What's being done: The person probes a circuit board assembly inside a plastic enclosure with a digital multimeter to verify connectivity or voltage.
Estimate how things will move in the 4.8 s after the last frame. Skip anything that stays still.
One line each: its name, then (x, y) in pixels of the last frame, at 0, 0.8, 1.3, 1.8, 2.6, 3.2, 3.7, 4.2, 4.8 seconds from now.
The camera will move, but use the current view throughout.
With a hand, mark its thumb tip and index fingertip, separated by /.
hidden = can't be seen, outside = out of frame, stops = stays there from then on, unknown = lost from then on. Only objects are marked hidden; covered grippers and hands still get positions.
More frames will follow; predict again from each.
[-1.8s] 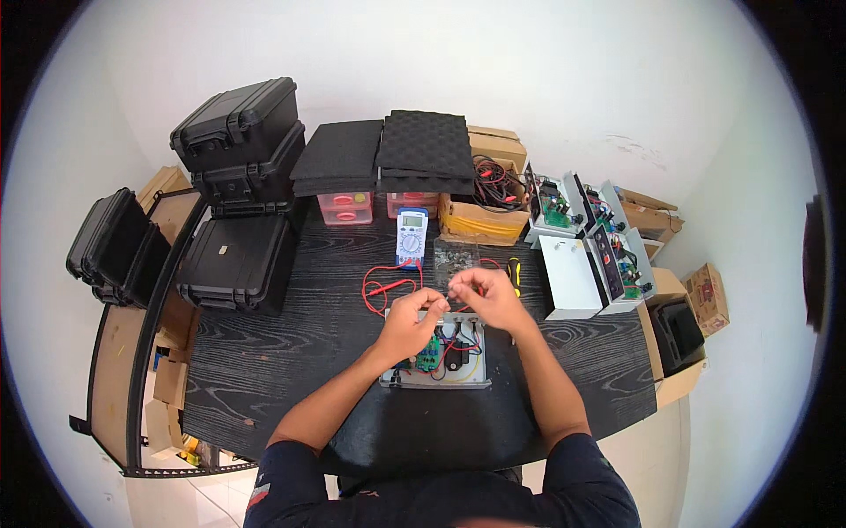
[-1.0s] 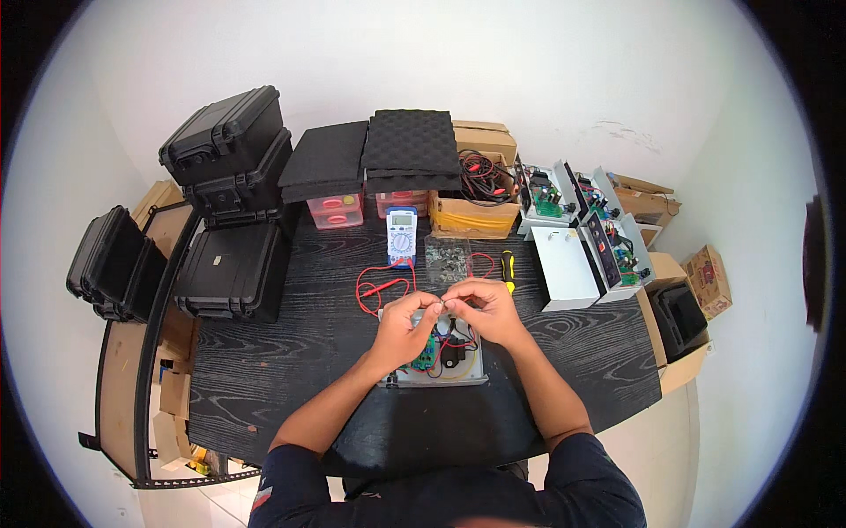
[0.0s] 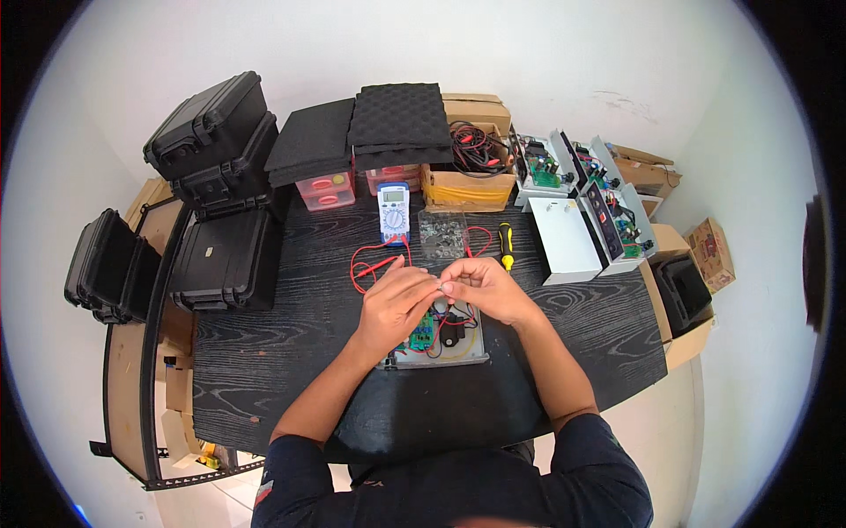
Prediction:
open grey enclosure with circuit board: (432, 330) (432, 330) (432, 330) (432, 330) (432, 330) (432, 330) (432, 330) (431, 325) (436, 303)
left hand: (439, 294)/(437, 280) (444, 316)/(444, 310) (447, 317)/(447, 312) (442, 342)/(436, 293) (440, 371)/(437, 302) unknown
right hand: (444, 286)/(440, 285) (461, 342)/(462, 316) (461, 342)/(464, 316) (460, 339)/(465, 317) (462, 336)/(459, 315) (463, 335)/(462, 320) (461, 337)/(458, 322) (459, 326)/(458, 313) (454, 290)/(454, 286)

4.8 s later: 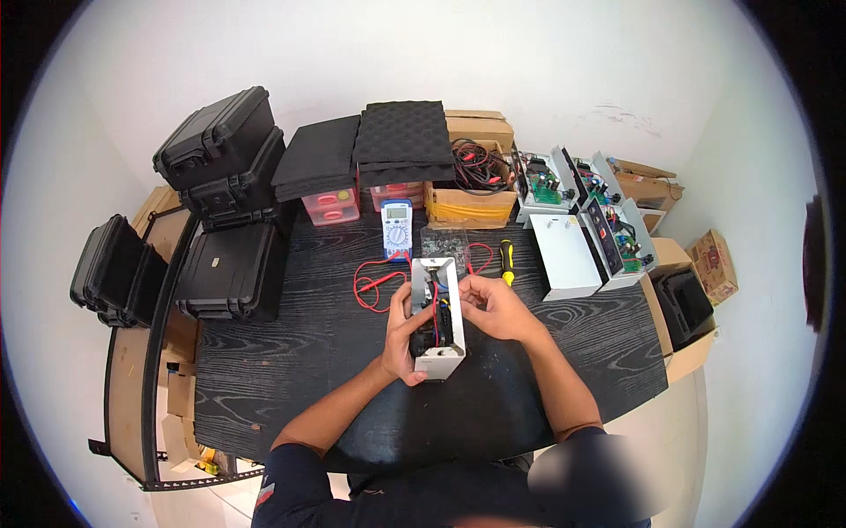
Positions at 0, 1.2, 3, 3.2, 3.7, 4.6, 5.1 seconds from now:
small metal nut: hidden hidden hidden hidden hidden (454, 280) (451, 299)
left hand: (428, 379)/(437, 303) (426, 370)/(431, 296) (428, 358)/(450, 312) stops
right hand: (454, 305)/(454, 302) (448, 307)/(451, 302) (439, 239)/(439, 240) (436, 240)/(438, 240) (440, 249)/(441, 242) (451, 279)/(461, 267) (450, 304)/(456, 289)

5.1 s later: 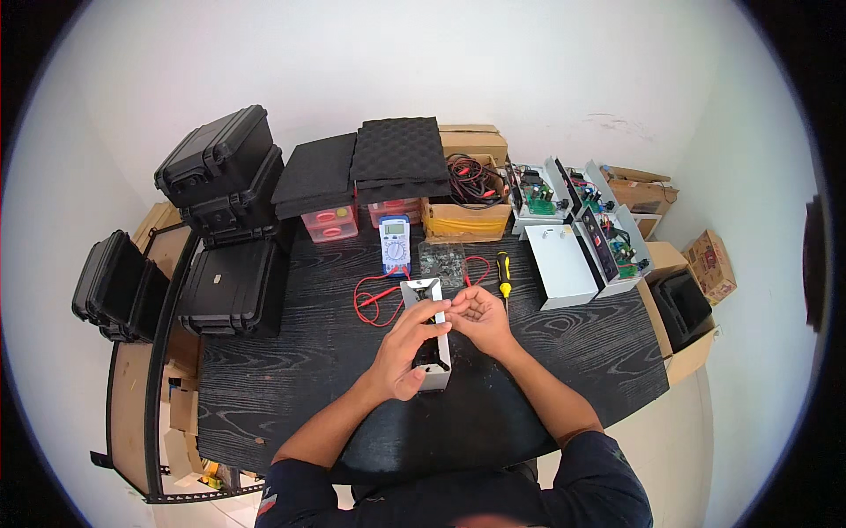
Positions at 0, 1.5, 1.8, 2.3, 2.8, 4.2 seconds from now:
right hand: (448, 316)/(454, 301) (448, 321)/(448, 316) (447, 317)/(448, 321) (449, 323)/(448, 316) stops

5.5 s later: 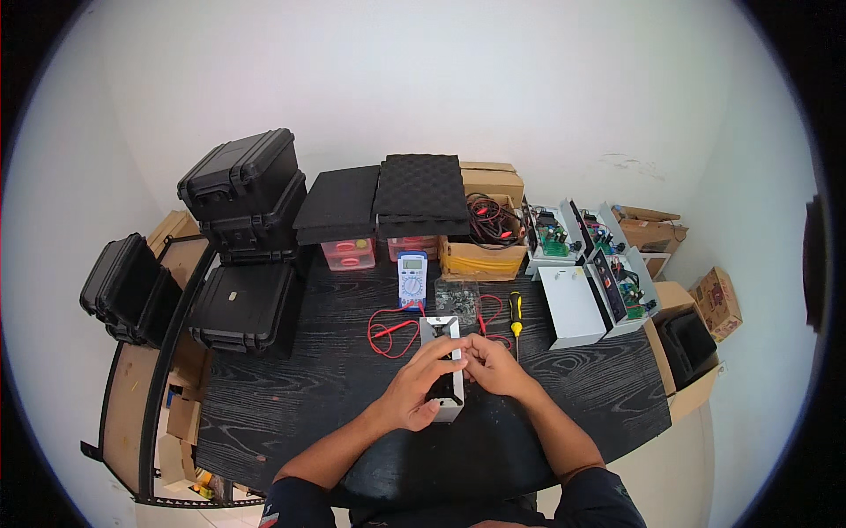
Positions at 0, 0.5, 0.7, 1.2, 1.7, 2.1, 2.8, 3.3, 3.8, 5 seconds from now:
open grey enclosure with circuit board: (440, 370) (463, 366) (469, 367) (448, 383) (444, 390) stops
yellow and black screwdriver: (517, 325) (517, 325) (517, 325) (517, 325) (517, 325) (517, 326) (490, 343) (481, 353) (483, 359) (468, 363)
left hand: (444, 400)/(466, 360) (467, 413)/(448, 324) (460, 420)/(444, 326) (449, 424)/(460, 336) (444, 427)/(465, 352) (446, 428)/(466, 355) unknown
right hand: (459, 356)/(459, 355) (485, 331)/(483, 315) (494, 326)/(485, 316) (505, 318)/(506, 322) (504, 333)/(511, 317) (510, 331)/(511, 322) (495, 355)/(528, 309) (486, 365)/(513, 322) (487, 371)/(516, 334) (472, 368)/(481, 339)

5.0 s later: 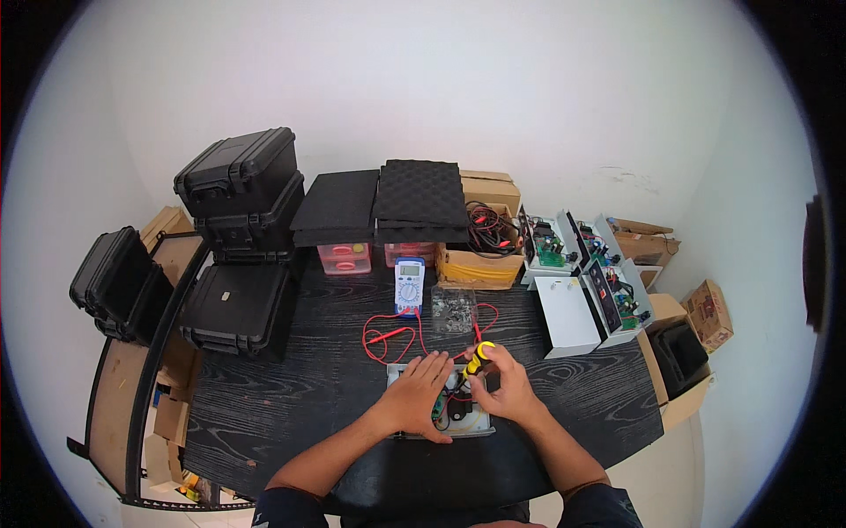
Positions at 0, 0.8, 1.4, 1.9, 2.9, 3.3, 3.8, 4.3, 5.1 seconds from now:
yellow and black screwdriver: (469, 371) (469, 368) (487, 370) (477, 395) (512, 326) (519, 336) stops
left hand: (450, 436)/(449, 361) (449, 435)/(449, 359) (449, 436)/(449, 359) (448, 438)/(448, 360) (447, 436)/(447, 359) (448, 437)/(448, 360) (446, 437)/(448, 360) (414, 431)/(430, 348) (389, 401)/(397, 377)
right hand: (468, 376)/(480, 347) (470, 375)/(484, 338) (481, 376)/(509, 340) (474, 401)/(495, 364) (503, 329)/(519, 293) (508, 332)/(515, 318) (473, 361)/(474, 350) (492, 397)/(481, 379) (470, 450)/(453, 422)

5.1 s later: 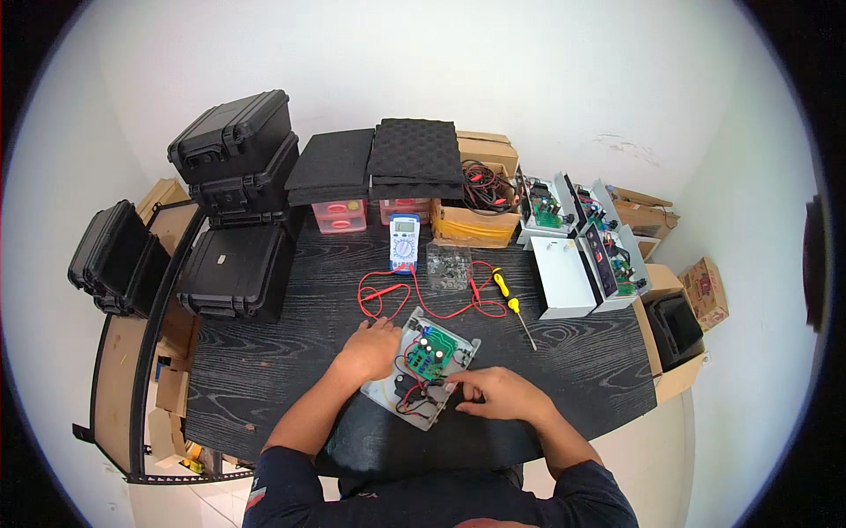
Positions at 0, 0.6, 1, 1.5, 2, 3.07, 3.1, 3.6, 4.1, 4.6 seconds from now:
open grey enclosure with circuit board: (422, 368) (436, 383) (435, 360) (439, 356) stops
left hand: (384, 359)/(392, 335) (420, 356)/(441, 337) (426, 332)/(427, 316) (435, 396)/(437, 315) (433, 390)/(437, 313) (430, 393)/(428, 309) stops
right hand: (464, 409)/(447, 380) (464, 417)/(446, 350) (453, 398)/(446, 330) (465, 284)/(464, 267) (454, 274)/(449, 275) (456, 272)/(450, 263) (456, 272)/(450, 263) (456, 271)/(453, 267) (454, 263)/(450, 260) (517, 279)/(518, 275)

